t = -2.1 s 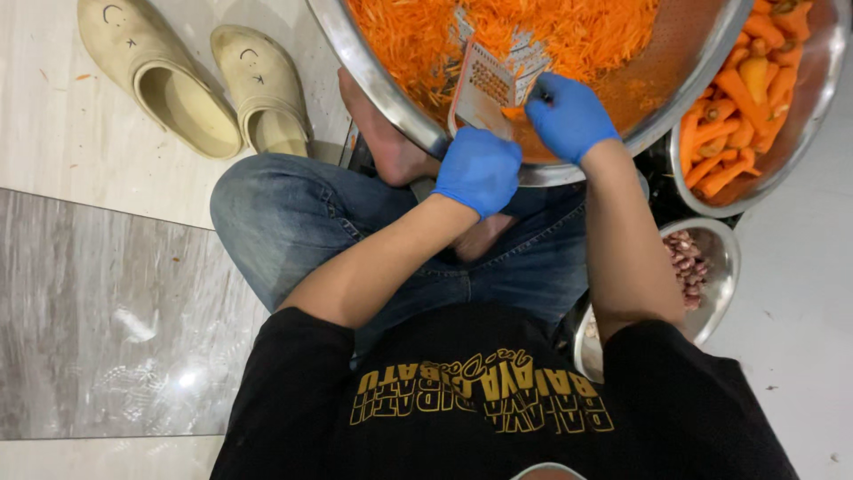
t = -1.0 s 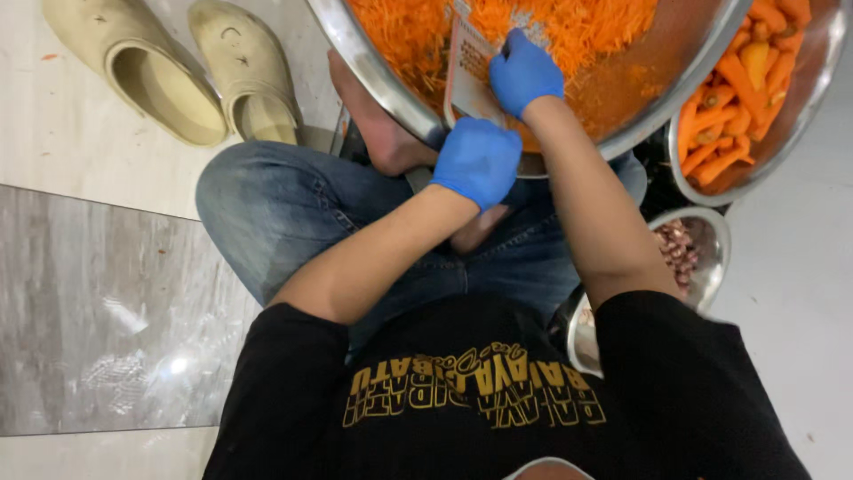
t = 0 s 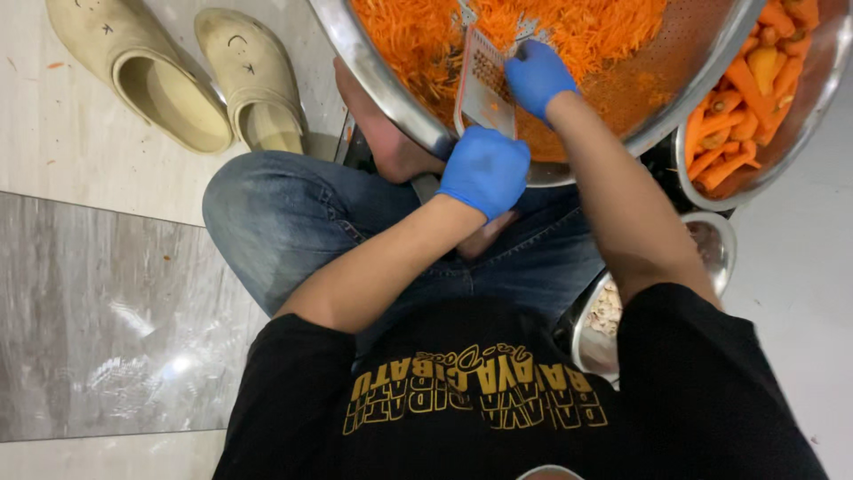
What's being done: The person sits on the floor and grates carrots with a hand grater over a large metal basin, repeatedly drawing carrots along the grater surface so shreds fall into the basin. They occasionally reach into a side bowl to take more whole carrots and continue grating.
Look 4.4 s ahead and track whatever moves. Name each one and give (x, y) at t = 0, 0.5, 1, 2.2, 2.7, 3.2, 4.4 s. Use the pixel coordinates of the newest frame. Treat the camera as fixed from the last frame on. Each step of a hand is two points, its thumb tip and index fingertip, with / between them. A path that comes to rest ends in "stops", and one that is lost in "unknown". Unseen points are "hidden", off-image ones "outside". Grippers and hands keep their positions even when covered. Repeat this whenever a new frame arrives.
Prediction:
right hand: (509, 63)/(516, 62) (514, 73)/(518, 71) (502, 98)/(504, 92) (501, 83)/(505, 83) (505, 57)/(508, 63) (505, 76)/(505, 81) (518, 85)/(525, 82)

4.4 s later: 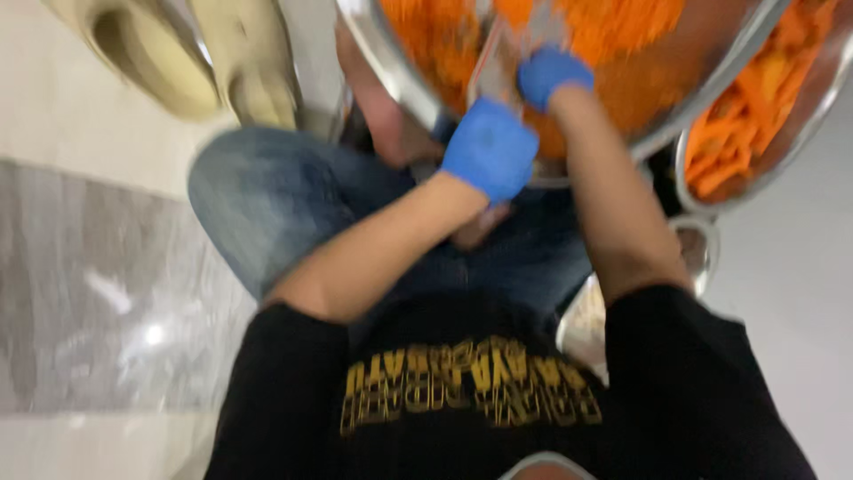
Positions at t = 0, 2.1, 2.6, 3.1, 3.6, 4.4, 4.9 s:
flat metal hand grater with pink frame: (496, 69) outside (494, 48) (483, 61) (469, 63) (489, 67) (473, 53)
left hand: (521, 157)/(511, 159) outside (478, 88)/(440, 77) (454, 160)/(412, 157) (451, 148)/(432, 129) (463, 159)/(449, 135) (494, 141)/(470, 145)
right hand: (525, 69)/(532, 66) outside outside outside outside (480, 31)/(497, 27) (478, 18)/(485, 26)

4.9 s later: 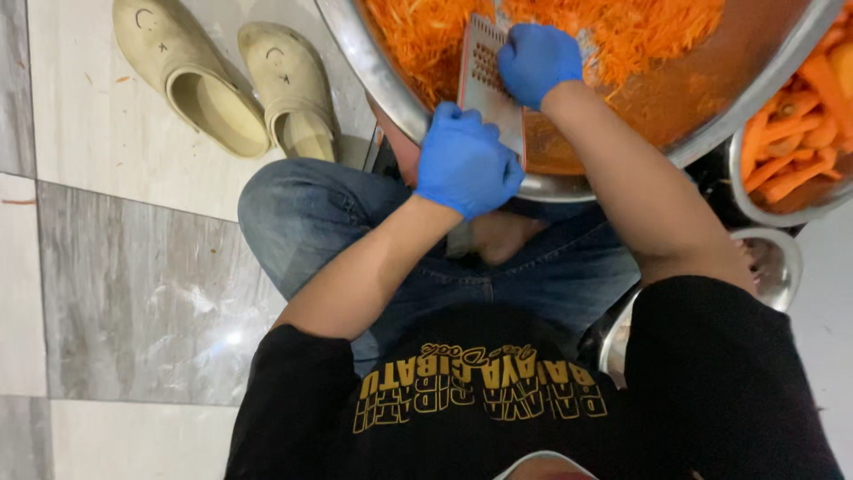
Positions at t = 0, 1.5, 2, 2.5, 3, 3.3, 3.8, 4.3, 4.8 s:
flat metal hand grater with pink frame: (489, 80) (474, 67) (473, 67) (461, 66) (473, 69) (474, 65) (458, 57) (457, 68) (459, 67)
left hand: (514, 161)/(492, 166) (492, 141)/(478, 138) (493, 136)/(479, 140) (492, 131)/(478, 133) (492, 128)/(477, 137) (493, 126)/(481, 128) (479, 122)/(469, 119) (469, 120)/(462, 116) (467, 120)/(462, 121)
right hand: (501, 42)/(510, 47) (488, 35)/(502, 44) (488, 34)/(500, 48) (479, 54)/(489, 64) (490, 28)/(496, 39) (498, 28)/(500, 40) (479, 48)/(491, 59) (477, 38)/(488, 54) (480, 26)/(488, 44)

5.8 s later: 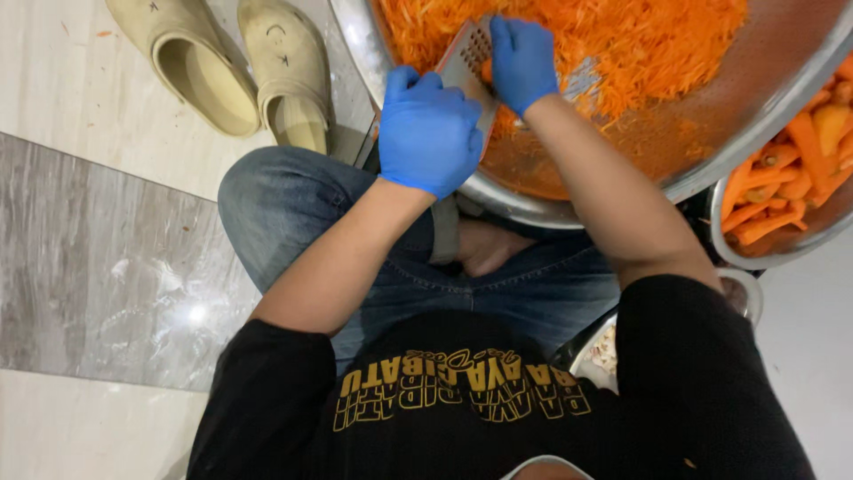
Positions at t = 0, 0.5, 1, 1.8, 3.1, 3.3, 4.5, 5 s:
flat metal hand grater with pink frame: (468, 73) (458, 71) (474, 74) (459, 70) (449, 86) (471, 78) (471, 90) (452, 93)
peeled carrot: (486, 71) (469, 91) (493, 56) hidden hidden hidden hidden hidden
left hand: (473, 130)/(464, 129) (475, 133)/(462, 135) (478, 133)/(466, 129) (479, 129)/(472, 128) (481, 136)/(470, 138) (475, 142)/(464, 143) (475, 148)/(460, 151) (468, 148)/(455, 150)
right hand: (490, 32)/(495, 52) (480, 38)/(483, 50) (484, 31)/(489, 36) (486, 49)/(491, 53) (459, 35)/(474, 47) (464, 39)/(473, 47) (467, 21)/(471, 39) (449, 42)/(456, 58)

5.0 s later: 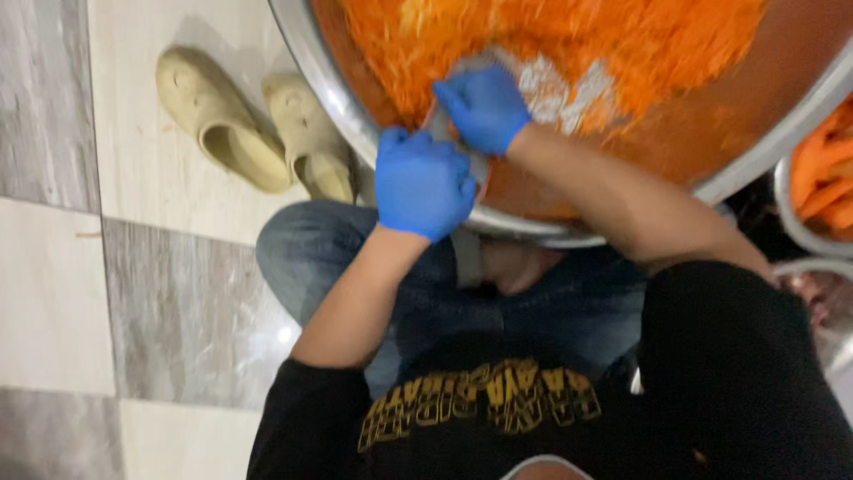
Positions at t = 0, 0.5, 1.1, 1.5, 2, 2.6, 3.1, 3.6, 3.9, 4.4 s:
flat metal hand grater with pink frame: (445, 127) (464, 120) (462, 119) (444, 126) (444, 112) (450, 94) (450, 108) (463, 109) (445, 109) (440, 113)
left hand: (469, 176)/(458, 179) (463, 175)/(452, 176) (462, 177)/(451, 180) (472, 174)/(459, 177) (475, 166)/(466, 172) (481, 170)/(469, 172) (480, 163)/(467, 168) (475, 168)/(466, 172) (473, 162)/(462, 168) (472, 157)/(463, 163)
right hand: (448, 72)/(460, 84) (446, 86)/(459, 83) (440, 99)/(450, 108) (456, 92)/(457, 91) (465, 67)/(474, 72) (480, 44)/(491, 52) (470, 72)/(474, 66) (476, 40)/(485, 47) (465, 59)/(478, 58) (451, 61)/(469, 61)

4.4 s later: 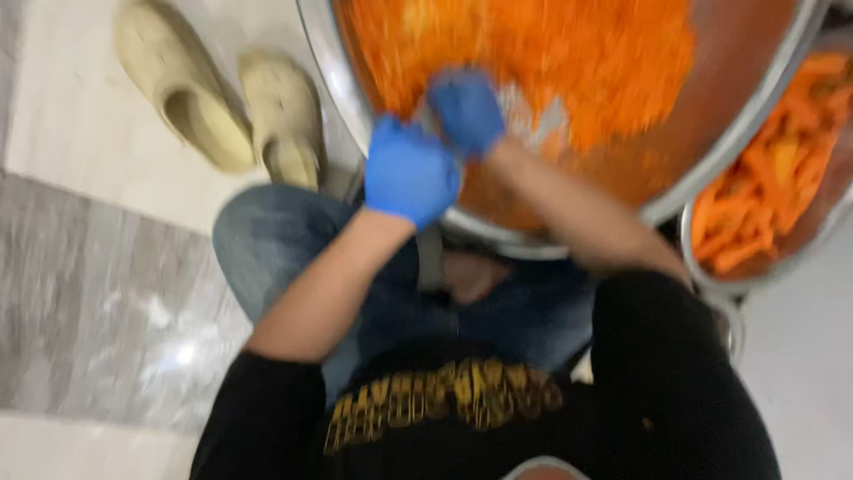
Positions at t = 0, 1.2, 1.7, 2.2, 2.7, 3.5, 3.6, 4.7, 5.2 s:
flat metal hand grater with pink frame: (428, 117) (463, 106) (474, 129) (483, 134) (464, 115) (468, 122) (469, 122) (478, 115) (487, 125)
peeled carrot: hidden hidden hidden hidden hidden (796, 245) (793, 223) (756, 258) (579, 228)
left hand: (452, 164)/(442, 168) (451, 125)/(444, 123) (483, 151)/(439, 126) (470, 165)/(509, 125) (444, 162)/(419, 139) (448, 191)/(413, 180) (452, 195)/(415, 183) (472, 172)/(441, 159) (509, 162)/(475, 156)
right hand: (436, 74)/(451, 78) (690, 107)/(648, 56) outside/(482, 479) outside (651, 453)/(656, 437) (812, 235)/(813, 230) (803, 224)/(798, 212) (743, 272)/(797, 261) (588, 242)/(595, 225)

